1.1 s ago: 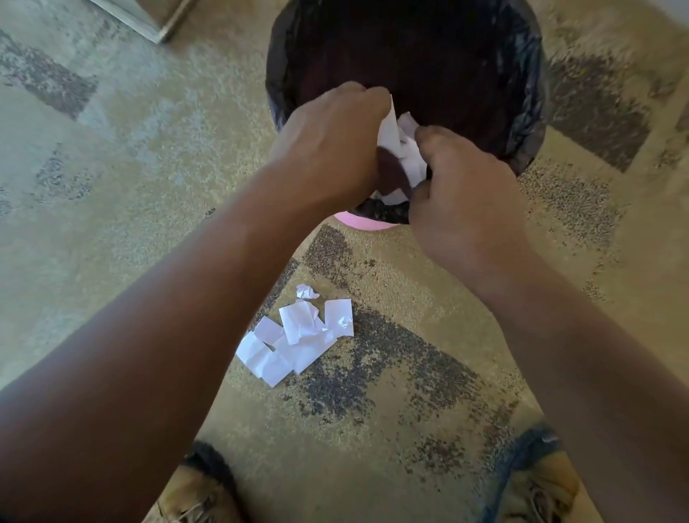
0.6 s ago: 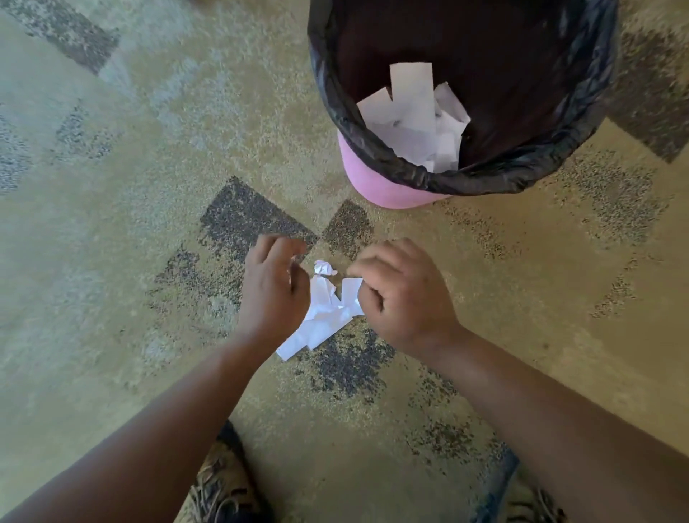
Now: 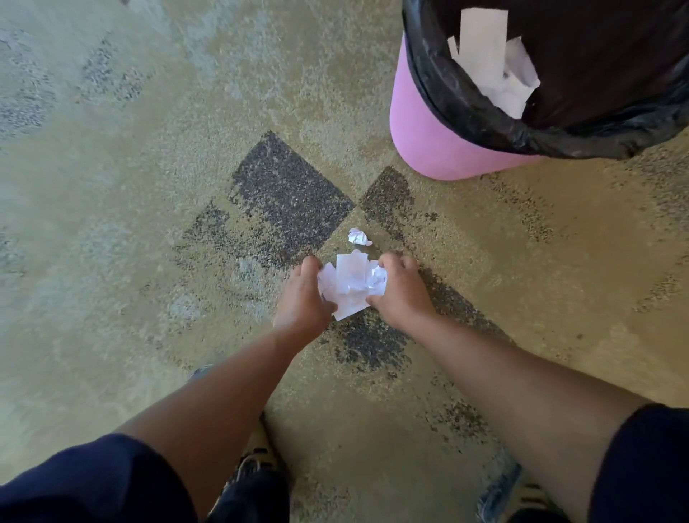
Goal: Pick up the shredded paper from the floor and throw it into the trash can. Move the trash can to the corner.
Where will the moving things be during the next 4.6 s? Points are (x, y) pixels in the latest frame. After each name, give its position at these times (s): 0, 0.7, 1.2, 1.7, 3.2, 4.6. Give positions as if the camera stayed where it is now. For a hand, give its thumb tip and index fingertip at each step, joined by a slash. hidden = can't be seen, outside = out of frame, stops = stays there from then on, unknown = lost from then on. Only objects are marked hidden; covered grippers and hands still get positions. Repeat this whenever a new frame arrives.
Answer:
bunch of white paper scraps: (351, 284) (343, 285) (329, 274) (345, 256) hidden hidden
small crumpled paper ball: (360, 237) (360, 237) (356, 234) (389, 242) hidden hidden
left hand: (330, 307)/(320, 275) (325, 302)/(328, 269) (314, 286)/(317, 281) (322, 258)/(337, 256) (378, 226)/(385, 221) outside
right hand: (369, 300)/(378, 269) (365, 285)/(367, 273) (364, 259)/(352, 246) (373, 254)/(375, 255) (469, 195)/(446, 192) (654, 44)/outside

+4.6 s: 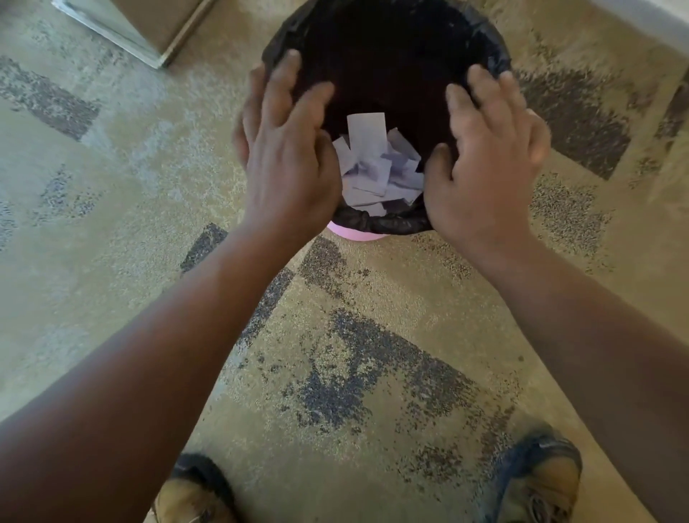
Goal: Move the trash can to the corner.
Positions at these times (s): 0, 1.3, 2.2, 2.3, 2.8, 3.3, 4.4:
pink trash can with black liner: (388, 113) outside hidden hidden hidden hidden outside
left hand: (313, 137)/(314, 85) outside unknown
right hand: (445, 149)/(460, 88) outside unknown

